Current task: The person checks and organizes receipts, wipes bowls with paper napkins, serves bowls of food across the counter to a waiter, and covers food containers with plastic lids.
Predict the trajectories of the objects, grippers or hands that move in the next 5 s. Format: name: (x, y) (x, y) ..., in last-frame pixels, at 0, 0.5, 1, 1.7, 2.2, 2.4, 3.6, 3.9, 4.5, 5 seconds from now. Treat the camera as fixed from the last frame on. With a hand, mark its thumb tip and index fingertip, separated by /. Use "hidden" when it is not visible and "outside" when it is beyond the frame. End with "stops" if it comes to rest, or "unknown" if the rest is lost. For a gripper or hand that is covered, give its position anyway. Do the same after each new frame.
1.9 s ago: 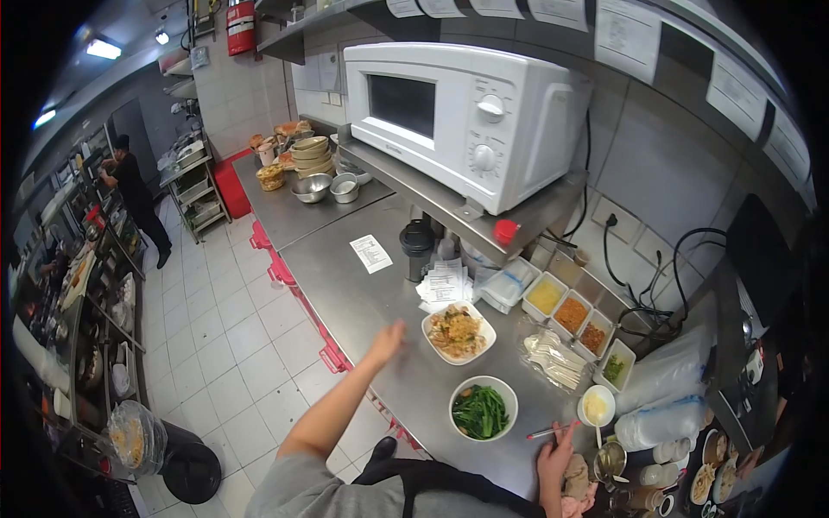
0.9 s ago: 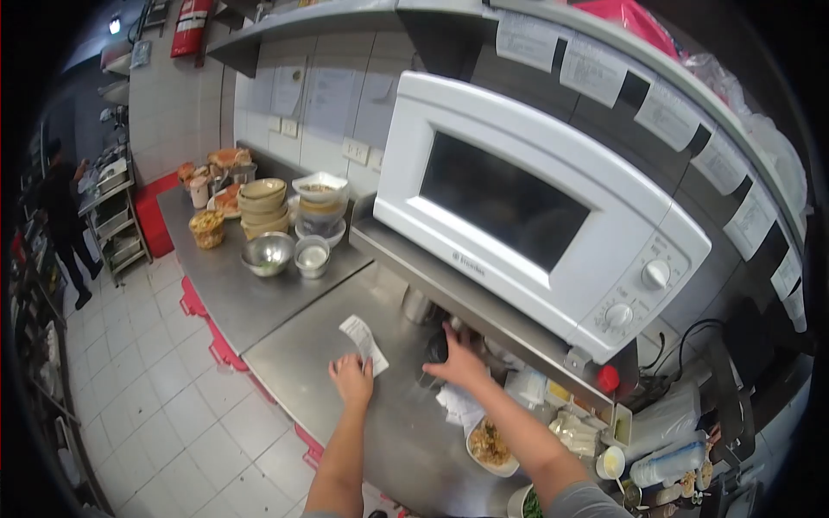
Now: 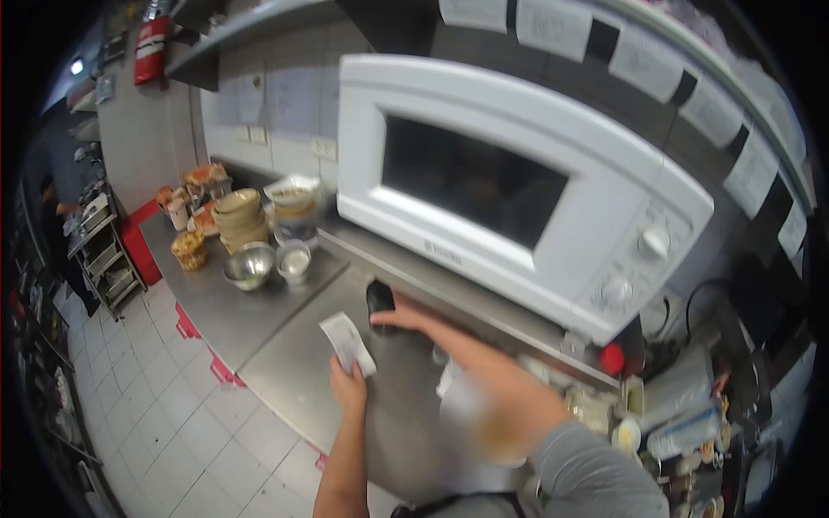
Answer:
single white paper receipt: (347, 343) (359, 355) (438, 359) hidden hidden hidden hidden hidden hidden hidden
pile of white receipts: (452, 382) (465, 379) (432, 393) (413, 358) stops
white pen with red cap: hidden hidden (601, 456) (607, 469) (585, 443) (585, 456) (585, 456) (585, 456) (591, 464) (594, 459)
left hand: (353, 364)/(336, 354) (355, 363)/(352, 348) (436, 373)/(424, 345) (406, 385)/(385, 364) (467, 501)/(471, 481) (499, 510)/(498, 508) (630, 481)/(635, 478) (615, 487)/(618, 484) (587, 459)/(585, 454) (586, 435)/(584, 433)
right hand: (374, 321)/(387, 278) (481, 369)/(485, 368) (429, 377)/(429, 375) (605, 460)/(610, 449) (592, 461)/(595, 451) (626, 486)/(630, 477) (614, 503)/(626, 485) (612, 472)/(628, 461) (600, 485)/(607, 467) outside

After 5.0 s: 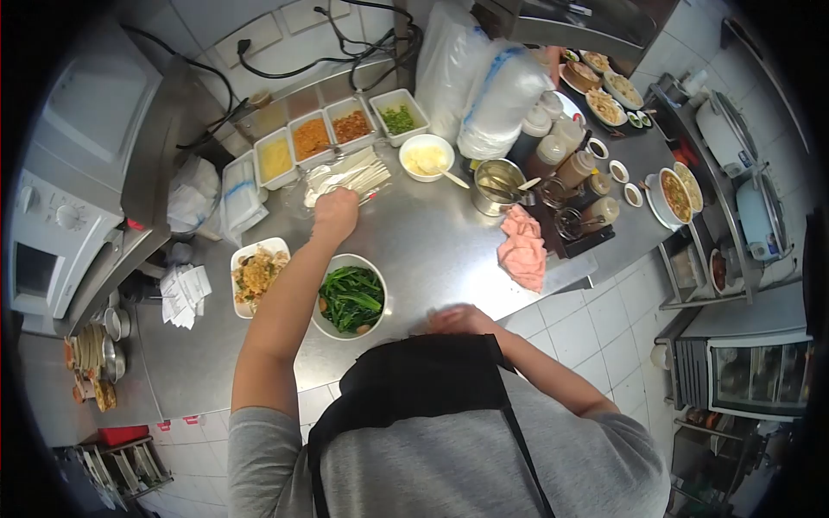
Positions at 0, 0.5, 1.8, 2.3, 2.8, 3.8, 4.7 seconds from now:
white pen with red cap: (378, 226) (366, 222) (408, 227) stops
brown wiping cloth: hidden (472, 326) (465, 234) (467, 231) (464, 232) (489, 249) (489, 249)
left hand: (348, 207)/(348, 206) (353, 250)/(352, 255) unknown
right hand: (449, 332)/(439, 330) (500, 317)/(483, 324) (474, 242)/(471, 232) (477, 241)/(472, 233) (476, 241)/(473, 233) (436, 252)/(436, 211) (451, 244)/(446, 212)

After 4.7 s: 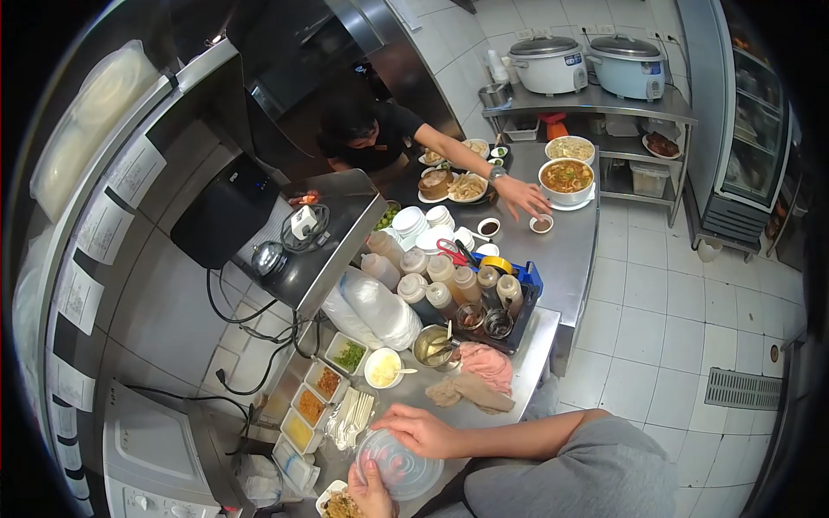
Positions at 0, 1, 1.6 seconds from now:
round clear plastic lid: (400, 462) (406, 492) (395, 499)
left hand: (368, 461)/(368, 453) (385, 483)/(390, 481) (388, 489)/(392, 487)
right hand: (396, 434)/(373, 424) (388, 485)/(389, 480) (394, 491)/(386, 487)

